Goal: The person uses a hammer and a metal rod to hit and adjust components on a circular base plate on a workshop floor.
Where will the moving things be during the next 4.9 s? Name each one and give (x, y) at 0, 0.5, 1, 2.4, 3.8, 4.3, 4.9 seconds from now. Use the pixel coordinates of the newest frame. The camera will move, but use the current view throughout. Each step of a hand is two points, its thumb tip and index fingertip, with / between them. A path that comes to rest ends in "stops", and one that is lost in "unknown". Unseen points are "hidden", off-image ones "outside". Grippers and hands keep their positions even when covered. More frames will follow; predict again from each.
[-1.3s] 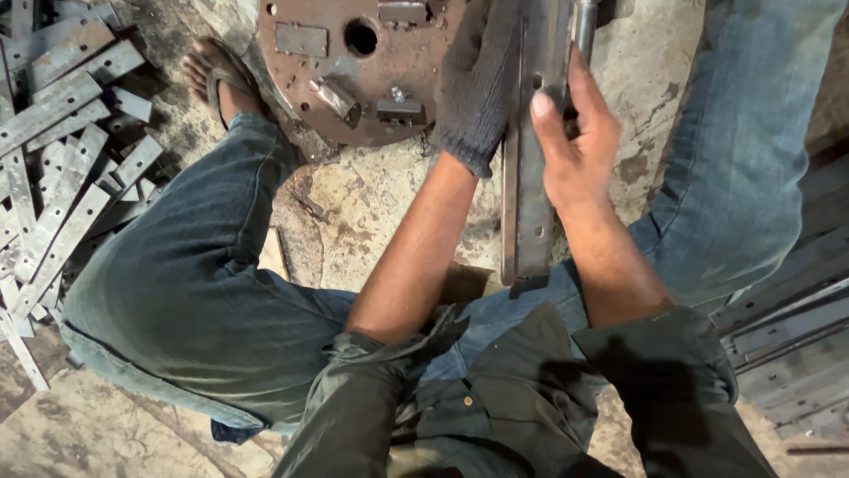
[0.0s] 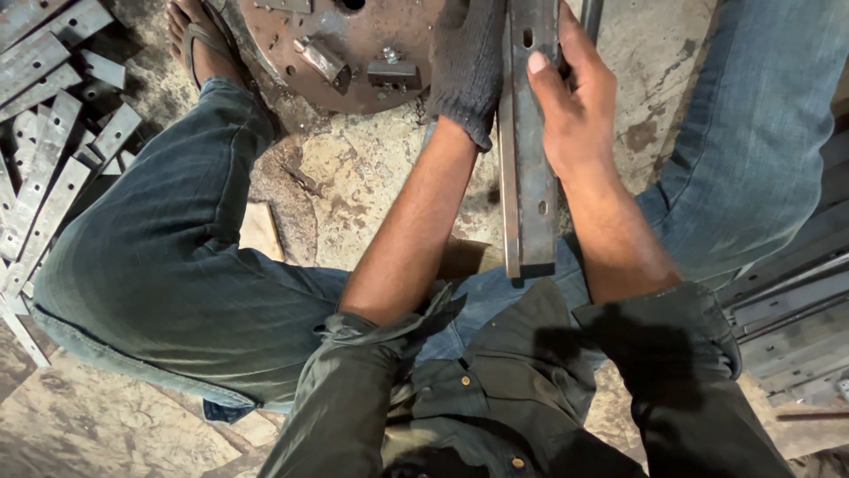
flat slotted metal bar: (532, 86) (536, 91) (535, 91) (532, 85) (541, 69) (535, 59) (519, 30)
thin straight metal rod: (508, 139) (511, 144) (509, 147) (506, 133) (489, 86) (473, 113) (474, 109)
left hand: outside outside/(506, 7) (495, 2)/(505, 13) outside (491, 95)/(480, 100) (481, 106)/(459, 100) (436, 5)/outside
right hand: (534, 66)/(552, 5) (537, 62)/(553, 1) (535, 67)/(544, 9) (540, 73)/(564, 6) (546, 69)/outside (539, 64)/outside (525, 58)/outside

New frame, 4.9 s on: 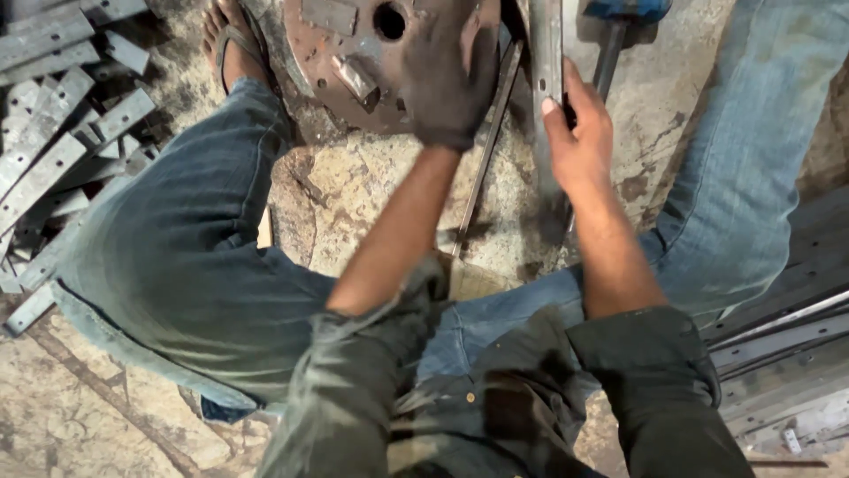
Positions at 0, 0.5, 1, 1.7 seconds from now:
flat slotted metal bar: (548, 80) (456, 80) (417, 64) (440, 78)
hammer with blue head and metal handle: (609, 56) (609, 56) (609, 56) (580, 63)
left hand: (483, 45)/(467, 22) (409, 99)/(400, 100) (408, 115)/(407, 113) (416, 122)/(417, 127)
right hand: (550, 104)/(571, 56) (517, 67)/(502, 59) unknown

